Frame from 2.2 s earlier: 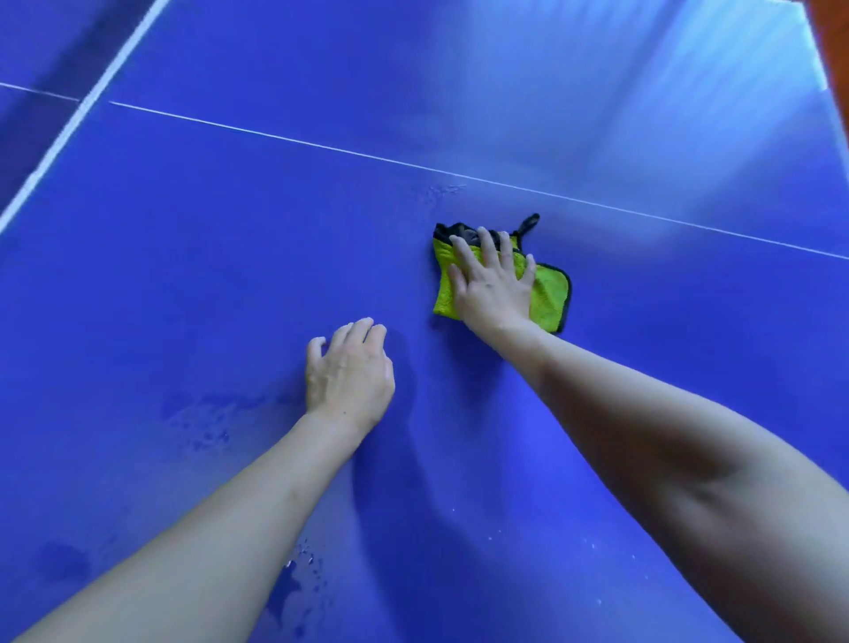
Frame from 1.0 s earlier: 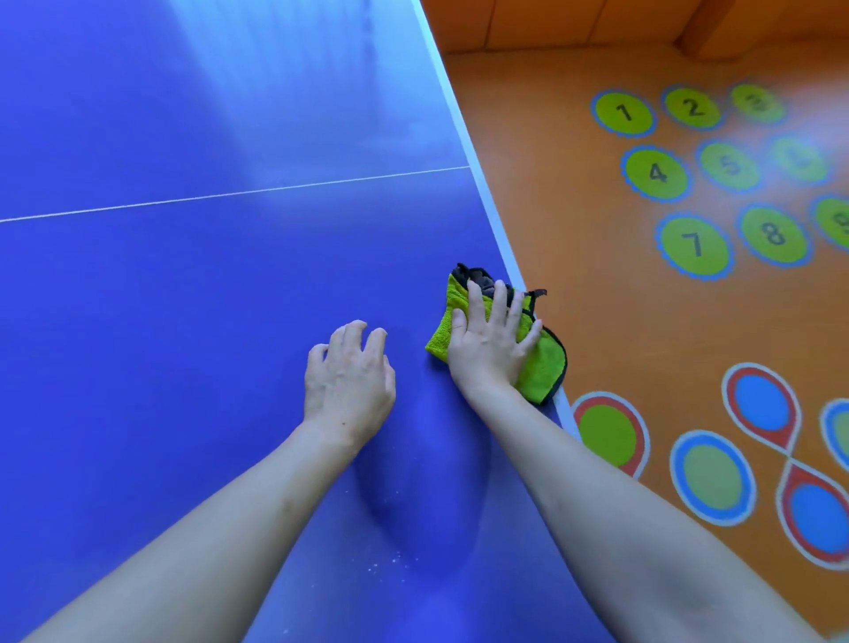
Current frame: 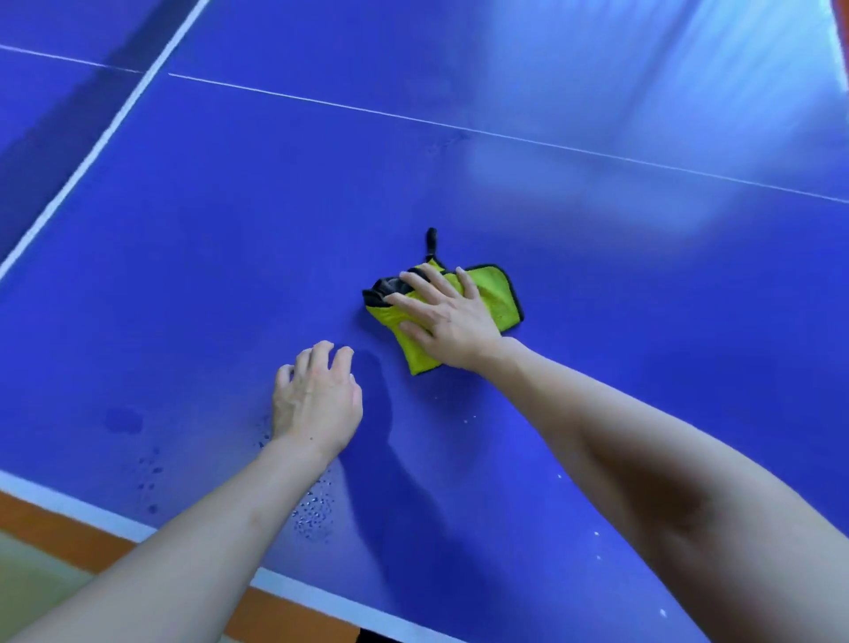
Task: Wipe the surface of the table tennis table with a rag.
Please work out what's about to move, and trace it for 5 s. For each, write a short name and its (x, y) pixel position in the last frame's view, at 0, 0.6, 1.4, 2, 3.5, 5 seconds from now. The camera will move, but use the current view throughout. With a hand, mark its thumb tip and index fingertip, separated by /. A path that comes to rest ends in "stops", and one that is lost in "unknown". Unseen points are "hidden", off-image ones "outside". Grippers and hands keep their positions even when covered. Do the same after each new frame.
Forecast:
yellow-green rag with black trim: (443, 312) (841, 392) outside outside (750, 630) (603, 566)
left hand: (345, 380)/(341, 357) (680, 424)/(677, 400) outside/(676, 633) outside/(621, 589) outside/(534, 565) outside/(441, 549)
right hand: (405, 326)/(394, 301) (800, 377)/(778, 343) outside/(821, 637) (812, 479)/(800, 438) (686, 608)/(678, 551) (546, 571)/(532, 515)

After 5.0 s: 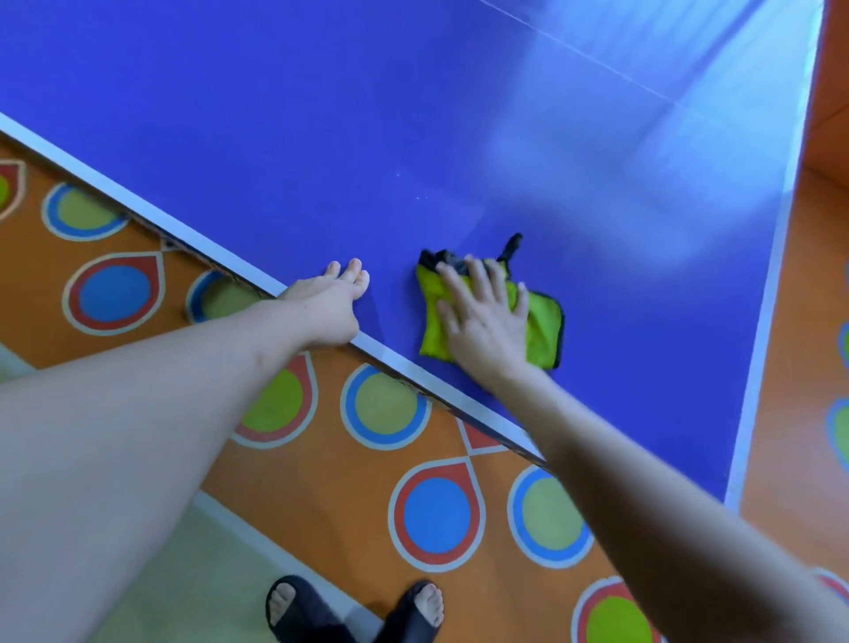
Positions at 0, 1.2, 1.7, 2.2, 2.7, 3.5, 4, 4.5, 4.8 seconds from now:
yellow-green rag with black trim: (491, 313) (409, 323) (432, 206) (442, 113) (394, 174) (384, 323) (552, 332) (485, 223) (412, 149)
left hand: (328, 313)/(365, 267) (279, 291)/(313, 248) (254, 219)/(282, 185) (255, 171)/(286, 145) (254, 182)/(279, 155) (247, 269)/(270, 228) (422, 249)/(443, 208) (343, 155)/(360, 123) (306, 133)/(333, 109)
right hand: (445, 302)/(447, 268) (360, 311)/(367, 280) (394, 188)/(399, 166) (408, 93)/(408, 81) (360, 162)/(357, 138) (347, 303)/(353, 274) (520, 297)/(532, 276) (450, 194)/(460, 173) (375, 121)/(387, 104)

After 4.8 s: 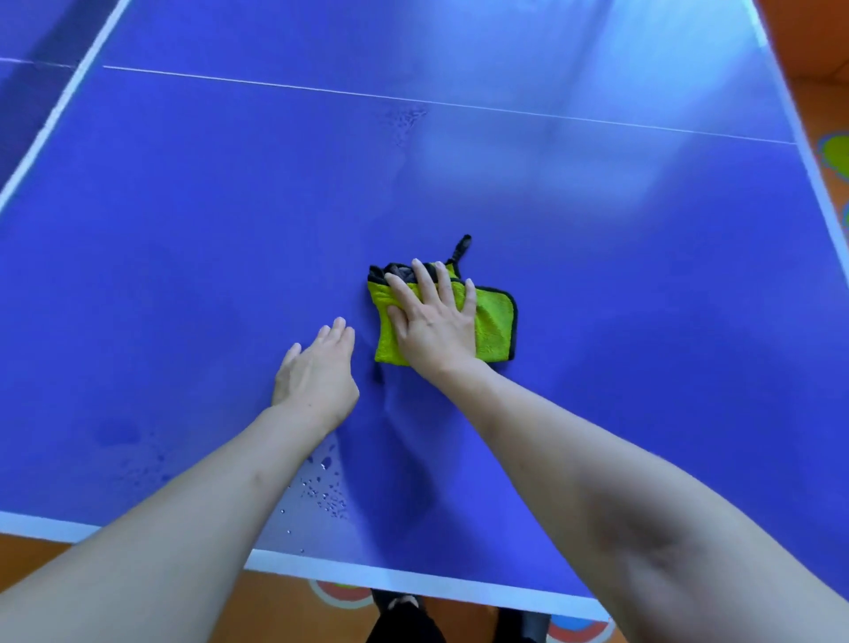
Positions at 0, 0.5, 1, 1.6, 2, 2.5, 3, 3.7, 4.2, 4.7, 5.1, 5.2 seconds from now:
yellow-green rag with black trim: (442, 316) (492, 299) (756, 305) (750, 358) (487, 308) (472, 374) (844, 394) (683, 437) (397, 417) (724, 474) outside outside
left hand: (333, 363)/(344, 316) (358, 347)/(370, 317) (630, 345)/(628, 310) (613, 366)/(614, 339) (338, 398)/(341, 362) (334, 442)/(337, 400) (706, 454)/(708, 416) (500, 469)/(501, 428) (261, 524)/(258, 476) (589, 539)/(578, 486) (800, 585)/(789, 536) (781, 586)/(772, 534)
right hand: (393, 306)/(393, 276) (452, 287)/(448, 260) (716, 288)/(712, 260) (712, 326)/(725, 302) (444, 288)/(455, 259) (438, 391)/(418, 363) (802, 380)/(784, 344) (646, 401)/(663, 373) (351, 432)/(341, 398) (679, 472)/(657, 432) outside outside

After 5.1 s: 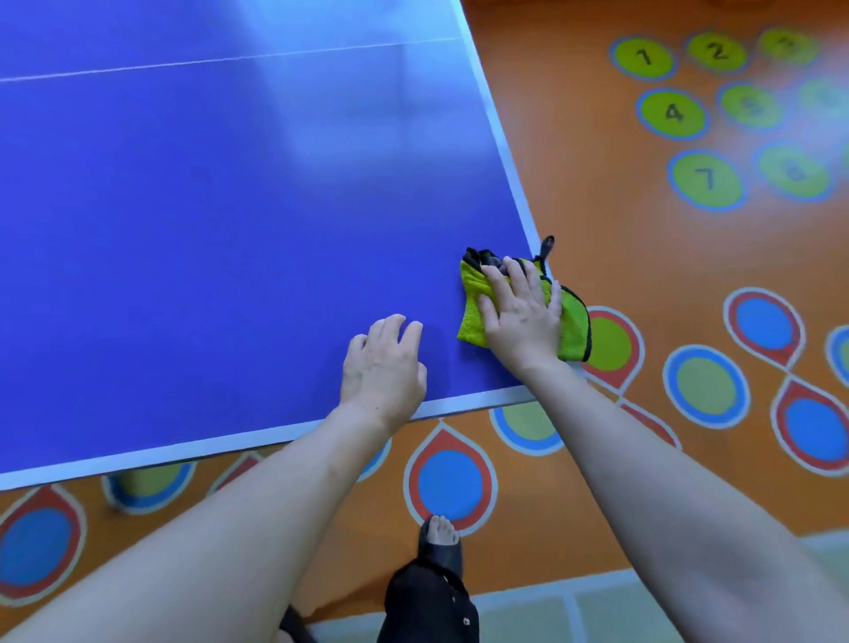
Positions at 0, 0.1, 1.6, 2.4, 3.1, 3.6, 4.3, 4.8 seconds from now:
yellow-green rag with black trim: (524, 306) (522, 326) (346, 391) (479, 375) (129, 418) outside (19, 272) (78, 118)
left hand: (407, 364)/(409, 334) (392, 369)/(395, 337) (198, 455)/(199, 415) (314, 426)/(311, 391) outside outside outside outside
right hand: (485, 298)/(488, 272) (486, 308)/(494, 283) (300, 406)/(300, 376) (426, 375)/(420, 344) (63, 435)/(63, 400) outside outside (32, 109)/(48, 100)

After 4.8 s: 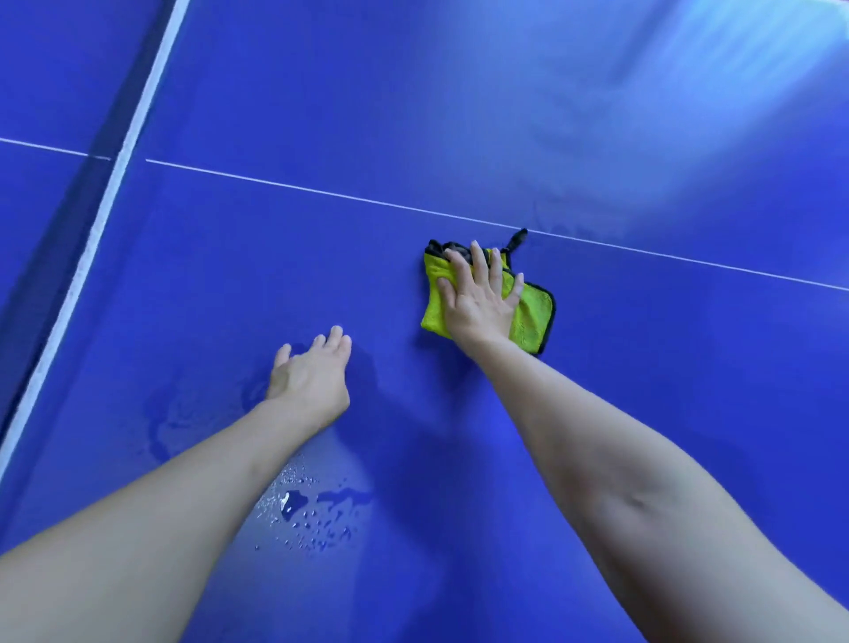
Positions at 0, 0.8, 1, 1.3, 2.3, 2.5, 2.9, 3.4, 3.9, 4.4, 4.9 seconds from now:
yellow-green rag with black trim: (487, 298) (441, 385) (402, 488) (343, 632) (400, 263) (407, 223) (354, 319) (235, 550) (272, 367) (302, 203) (233, 351)
left hand: (324, 378)/(342, 333) (307, 419)/(319, 374) (261, 512)/(270, 459) outside/(189, 612) (191, 380)/(205, 330) (183, 389)/(204, 332) (171, 390)/(203, 335) (57, 525)/(94, 463) (91, 401)/(118, 345) (101, 366)/(125, 309) (72, 381)/(102, 329)
right hand: (446, 279)/(451, 258) (390, 372)/(397, 340) (345, 481)/(355, 441) (280, 628)/(298, 579) (358, 244)/(368, 223) (365, 204)/(373, 184) (304, 304)/(317, 274) (176, 540)/(198, 494) (221, 354)/(235, 318) (251, 185)/(263, 163) (180, 345)/(191, 311)

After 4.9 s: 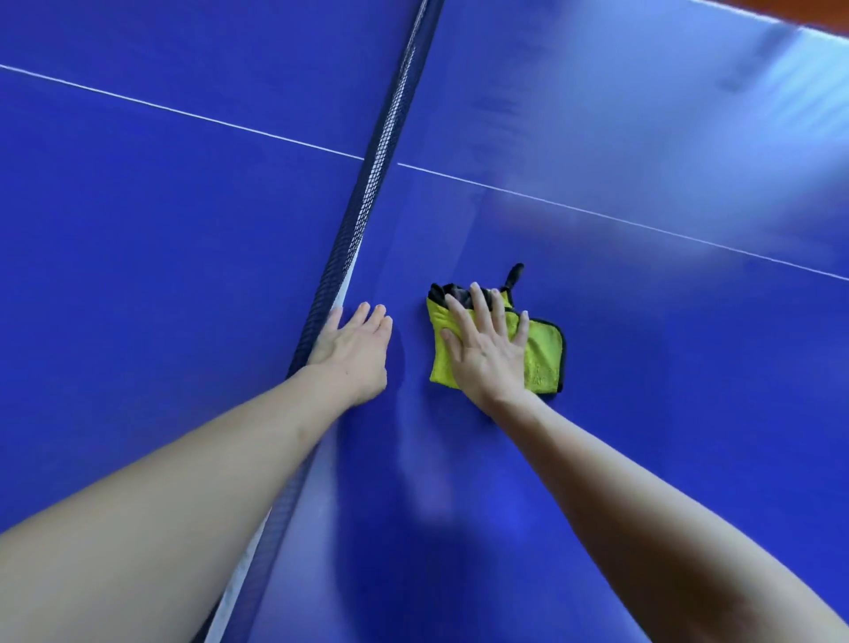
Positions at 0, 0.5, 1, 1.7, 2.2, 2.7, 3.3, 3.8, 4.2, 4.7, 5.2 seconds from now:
yellow-green rag with black trim: (495, 341) (459, 407) (463, 217) (430, 313) (416, 213) (413, 259) (562, 240) (403, 270) (430, 288) (438, 269) (622, 245)
left hand: (368, 354)/(386, 309) (298, 368)/(317, 311) (309, 352)/(326, 301) (296, 351)/(326, 305) (292, 351)/(325, 304) (295, 354)/(326, 302) (297, 352)/(329, 306) (294, 350)/(326, 302) (288, 357)/(325, 305) (305, 343)/(319, 333) (473, 308)/(470, 274)
right hand: (446, 331)/(450, 300) (408, 392)/(416, 362) (425, 199)/(430, 183) (382, 300)/(391, 275) (372, 198)/(376, 176) (368, 251)/(369, 221) (530, 219)/(543, 198) (358, 270)/(358, 240) (389, 282)/(387, 253) (396, 255)/(399, 228) (589, 229)/(589, 210)

